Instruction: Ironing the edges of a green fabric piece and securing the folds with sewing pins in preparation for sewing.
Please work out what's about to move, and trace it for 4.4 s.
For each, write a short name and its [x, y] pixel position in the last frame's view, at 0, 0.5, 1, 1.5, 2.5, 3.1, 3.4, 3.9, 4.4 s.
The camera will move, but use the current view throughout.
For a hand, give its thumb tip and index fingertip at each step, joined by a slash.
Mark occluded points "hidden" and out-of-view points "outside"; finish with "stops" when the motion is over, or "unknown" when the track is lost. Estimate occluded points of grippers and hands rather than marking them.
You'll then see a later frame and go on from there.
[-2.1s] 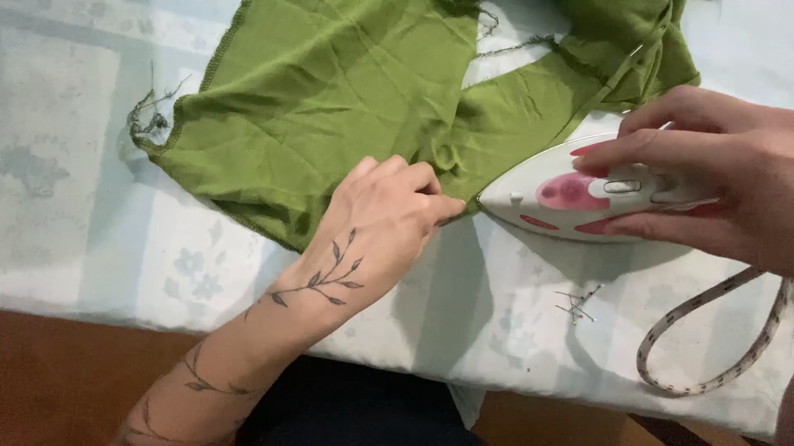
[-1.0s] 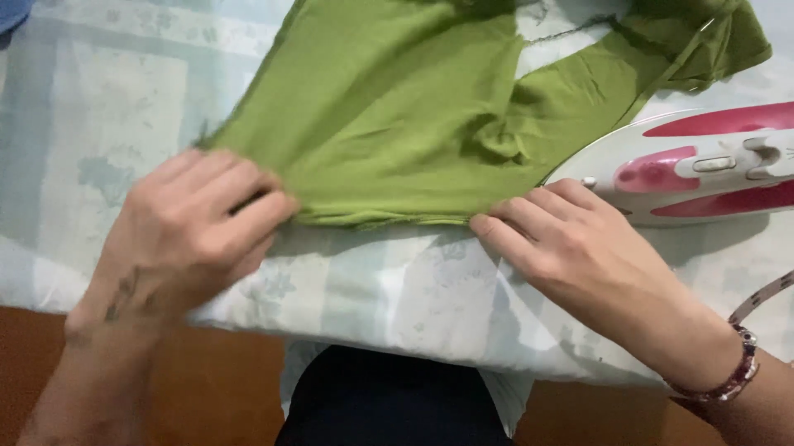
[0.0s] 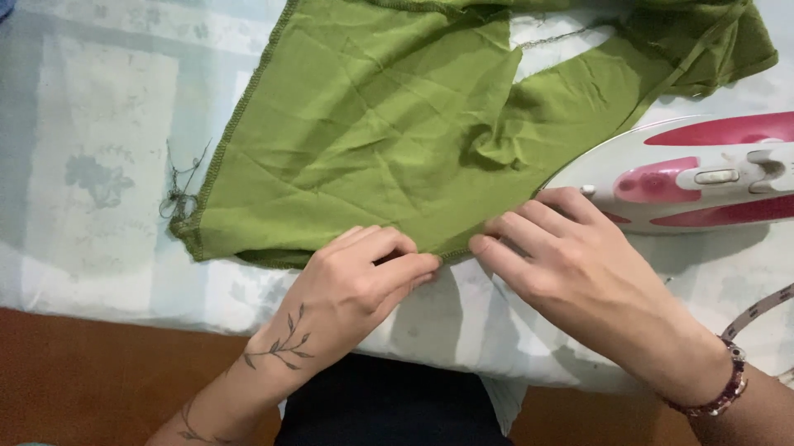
green fabric piece: [440, 118] [439, 120] [440, 123] [438, 123] [439, 120] [437, 122] [435, 125] [435, 127] [410, 131]
white and pink iron: [695, 176] [695, 176] [695, 176] [695, 176] [695, 180] [666, 189] [653, 194] [625, 202] [590, 206]
left hand: [428, 267]/[429, 266] [423, 265]/[424, 263] [432, 254]/[412, 260] [429, 244]/[401, 256] [411, 245]/[460, 243] [411, 250]/[460, 243] [425, 251]/[452, 248] [419, 260]/[429, 259] [342, 267]/[335, 269]
right hand: [504, 235]/[496, 253] [505, 239]/[484, 247] [504, 228]/[503, 253] [499, 217]/[493, 243] [661, 210]/[663, 142] [611, 230]/[610, 174] [588, 238]/[590, 181] [549, 246]/[553, 204] [429, 274]/[415, 270]

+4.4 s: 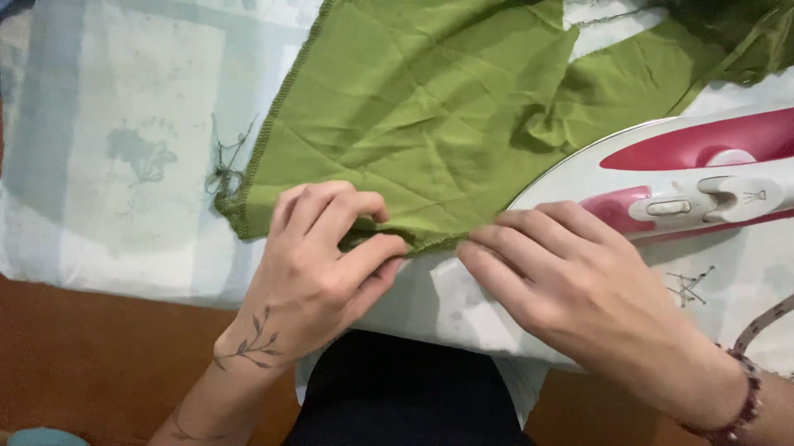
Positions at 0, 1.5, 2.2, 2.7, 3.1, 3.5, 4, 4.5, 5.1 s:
green fabric piece: [478, 105] [473, 117] [475, 117] [478, 109] [476, 112] [477, 113] [471, 114] [461, 113] [424, 114]
white and pink iron: [676, 180] [676, 180] [676, 180] [676, 180] [668, 187] [664, 193] [631, 208] [595, 214] [578, 211]
left hand: [397, 245]/[392, 247] [401, 256]/[387, 267] [397, 261]/[394, 252] [383, 254]/[454, 243] [398, 258]/[468, 242] [393, 254]/[463, 249] [405, 268]/[428, 264] [386, 266]/[402, 256] [312, 295]/[304, 286]
right hand: [491, 253]/[475, 248] [466, 253]/[472, 272] [467, 240]/[454, 245] [648, 250]/[676, 148] [635, 245]/[648, 172] [620, 244]/[623, 186] [567, 263]/[574, 214] [521, 282]/[530, 216] [399, 296]/[387, 291]

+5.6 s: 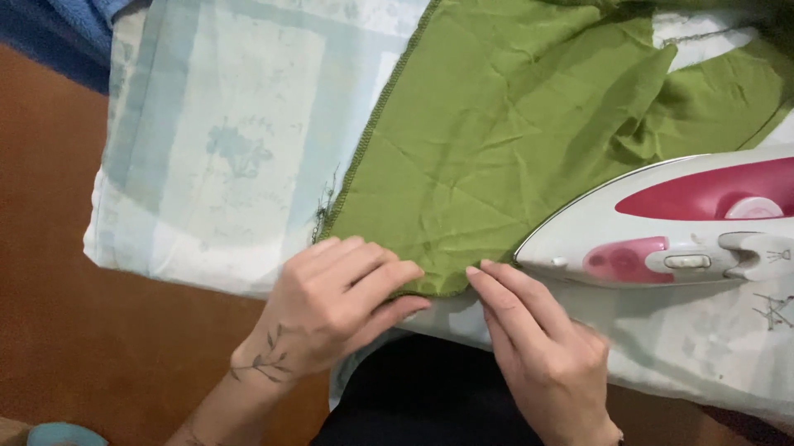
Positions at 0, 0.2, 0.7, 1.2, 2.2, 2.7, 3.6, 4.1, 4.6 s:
green fabric piece: [540, 124] [542, 121] [540, 122] [539, 125] [540, 124] [531, 124] [527, 129] stops
white and pink iron: [682, 223] [682, 223] [682, 223] [682, 223] [682, 223] [682, 223] [668, 231] [642, 236] [617, 248]
left hand: [434, 303]/[413, 278] [441, 287]/[436, 294] [436, 293]/[436, 276] [441, 279]/[423, 282] [428, 273]/[406, 282] [412, 267]/[453, 271] [382, 280]/[451, 281] [415, 280]/[435, 279] [408, 283]/[421, 275]
right hand: [492, 288]/[475, 270] [490, 283]/[474, 266] [495, 294]/[474, 277] [495, 285]/[469, 274] [482, 267]/[468, 263] unknown

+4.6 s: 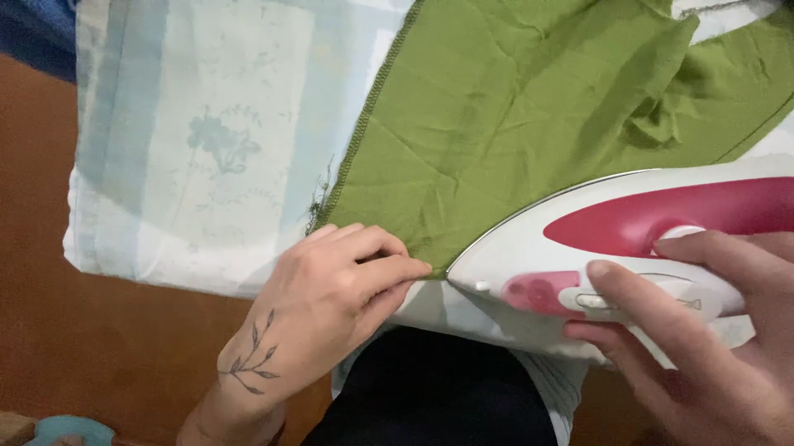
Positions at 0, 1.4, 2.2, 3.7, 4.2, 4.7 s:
green fabric piece: [533, 105] [584, 56] [574, 55] [574, 73] [574, 73] [552, 81]
white and pink iron: [639, 242] outside outside hidden hidden outside
left hand: [410, 280]/[425, 272] [543, 331]/[555, 284] [376, 287]/[387, 268] [686, 396]/[683, 340] [769, 375]/[766, 353] [436, 223]/[405, 171]
right hand: [576, 312]/[600, 266] [624, 307]/[600, 302] [656, 324]/[602, 315] unknown

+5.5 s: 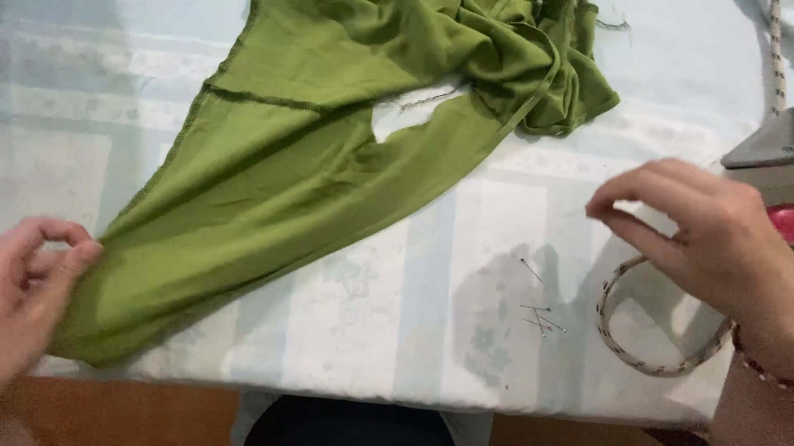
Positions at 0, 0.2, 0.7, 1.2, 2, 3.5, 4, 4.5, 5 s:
green fabric piece: [347, 149] [345, 131] [334, 121] [340, 123] [344, 121] [343, 124] [345, 120] [344, 127] [351, 126]
sewing pin: [583, 216] [546, 172] [475, 144] [467, 150] [464, 156] [457, 161] [453, 157] [459, 152] [463, 157]
left hand: [94, 245]/[90, 252] [80, 213]/[55, 201] [444, 189]/[431, 172] [410, 160]/[412, 185] [405, 148]/[414, 184] [397, 168]/[410, 201] [405, 183]/[412, 192] [321, 228]/[323, 209] [423, 193]/[423, 184]
right hand: [601, 214]/[596, 212] [565, 163]/[558, 162] [485, 134]/[479, 135] [478, 149]/[475, 148] [477, 153]/[474, 153] [458, 165]/[474, 141] [473, 173]/[456, 164] [487, 171]/[461, 157] [480, 169]/[477, 150]

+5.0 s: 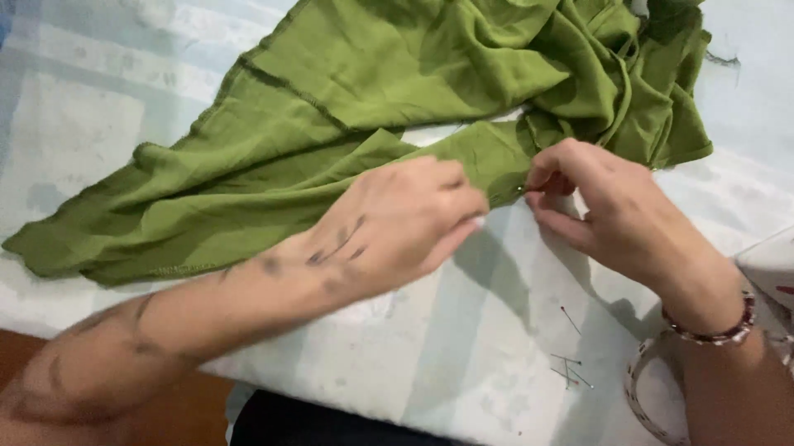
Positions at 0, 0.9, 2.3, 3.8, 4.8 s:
green fabric piece: [397, 124] [412, 115] [412, 125] [415, 121] [403, 122]
sewing pin: [521, 190] [563, 207] [540, 175] [526, 197] [524, 198]
left hand: [472, 227]/[474, 215] [502, 191]/[502, 202] [508, 200]/[523, 200] [500, 176]/[482, 214] [503, 214]/[490, 206]
right hand: [537, 205]/[540, 186] [597, 216]/[587, 204] [557, 176]/[550, 174] [537, 198]/[533, 195] [526, 202]/[533, 184]

